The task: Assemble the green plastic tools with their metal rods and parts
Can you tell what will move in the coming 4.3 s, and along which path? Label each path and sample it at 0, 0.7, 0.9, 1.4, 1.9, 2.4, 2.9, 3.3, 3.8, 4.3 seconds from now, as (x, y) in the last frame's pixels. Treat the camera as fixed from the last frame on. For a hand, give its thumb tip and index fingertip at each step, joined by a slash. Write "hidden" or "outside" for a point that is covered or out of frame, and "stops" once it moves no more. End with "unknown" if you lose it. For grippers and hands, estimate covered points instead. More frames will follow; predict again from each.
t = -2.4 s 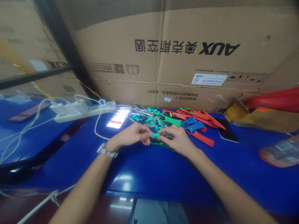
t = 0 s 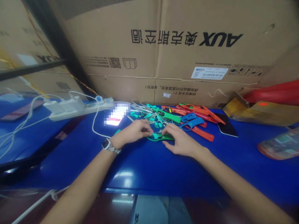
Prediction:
left hand: (152, 134)/(154, 135) (153, 135)/(153, 135) (153, 136)/(153, 137) (151, 134)/(154, 136) (153, 140)/(153, 138) (153, 138)/(153, 140) stops
right hand: (165, 142)/(163, 137) (164, 141)/(168, 143) (164, 142)/(168, 143) (156, 136)/(157, 135) (159, 136)/(158, 138) (158, 137)/(158, 136) (159, 137)/(157, 137) (158, 137)/(158, 138) (160, 137)/(157, 138) (159, 135)/(158, 138)

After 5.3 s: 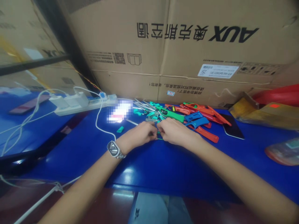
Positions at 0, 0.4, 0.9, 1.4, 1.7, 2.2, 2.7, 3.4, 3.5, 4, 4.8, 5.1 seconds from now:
green tool body with metal rod: (159, 136) (159, 136) (159, 136) (160, 136) (162, 135) (165, 133) (164, 135) (167, 136) (167, 136) (165, 135) stops
left hand: (155, 138)/(155, 140) (155, 137)/(155, 140) (157, 138)/(156, 140) (157, 137)/(156, 140) (157, 138)/(157, 139) (162, 136)/(163, 131) (161, 141)/(159, 129) (166, 139)/(159, 130) (166, 139)/(158, 130) (165, 139)/(158, 129) (164, 139)/(159, 131) (165, 139)/(159, 132)
right hand: (162, 133)/(161, 134) (160, 134)/(159, 133) (164, 133)/(161, 134) (163, 133)/(161, 137) (169, 136)/(161, 133) (168, 138)/(166, 129) (168, 137)/(165, 131) (169, 130)/(170, 127) (169, 129)/(170, 127) (171, 132)/(169, 129) (169, 134)/(169, 134) (171, 132)/(169, 133)

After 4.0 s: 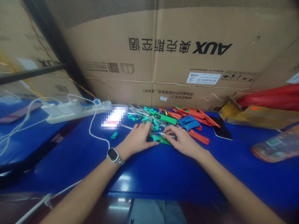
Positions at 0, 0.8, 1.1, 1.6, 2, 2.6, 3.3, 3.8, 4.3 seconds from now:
left hand: (159, 143)/(152, 133) (158, 143)/(153, 136) (159, 143)/(153, 137) (152, 134)/(152, 137) (152, 135)/(152, 137) (152, 135)/(152, 138) (154, 146)/(151, 138) (153, 143)/(154, 135) (154, 142)/(153, 134)
right hand: (164, 135)/(163, 133) (162, 137)/(163, 138) stops

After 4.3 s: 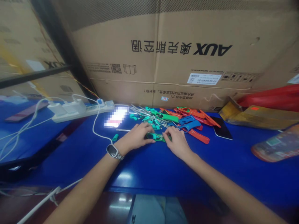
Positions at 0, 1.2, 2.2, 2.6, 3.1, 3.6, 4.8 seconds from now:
green tool body with metal rod: (158, 138) (154, 139) (154, 139) (154, 139) (148, 138) (155, 137) (158, 138)
green plastic cover shell: (169, 117) (169, 117) (166, 115) (151, 137) (151, 136) (157, 135) (159, 136)
left hand: (155, 141)/(154, 134) (150, 124)/(149, 128) (142, 125)/(144, 125) (139, 124)/(145, 124) (148, 137)/(150, 131) (154, 141)/(153, 134) (155, 144)/(154, 134)
right hand: (164, 133)/(165, 137) (167, 121)/(166, 122) (163, 121)/(160, 115) (156, 141)/(151, 133) (157, 141)/(152, 134) (162, 141)/(159, 134) (162, 141)/(160, 136)

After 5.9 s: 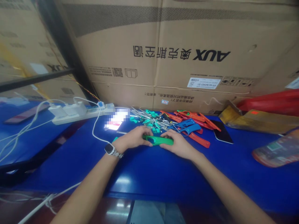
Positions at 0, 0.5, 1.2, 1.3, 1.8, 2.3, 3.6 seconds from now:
green tool body with metal rod: (158, 142) (158, 141) (159, 125) (158, 125) (155, 130) (155, 123) (156, 132)
green plastic cover shell: (159, 140) (159, 140) (159, 128) (158, 129) (156, 133) (155, 125) (155, 139)
left hand: (154, 146)/(153, 139) (154, 146)/(156, 137) (153, 114)/(158, 119) (153, 113)/(158, 118) (152, 113)/(155, 118) (162, 125)/(161, 129) (154, 112)/(155, 120)
right hand: (161, 145)/(161, 139) (159, 145)/(163, 143) (156, 134)/(156, 131) (155, 135)/(154, 132) (150, 138)/(151, 141) (166, 116)/(168, 121) (155, 133)/(157, 137)

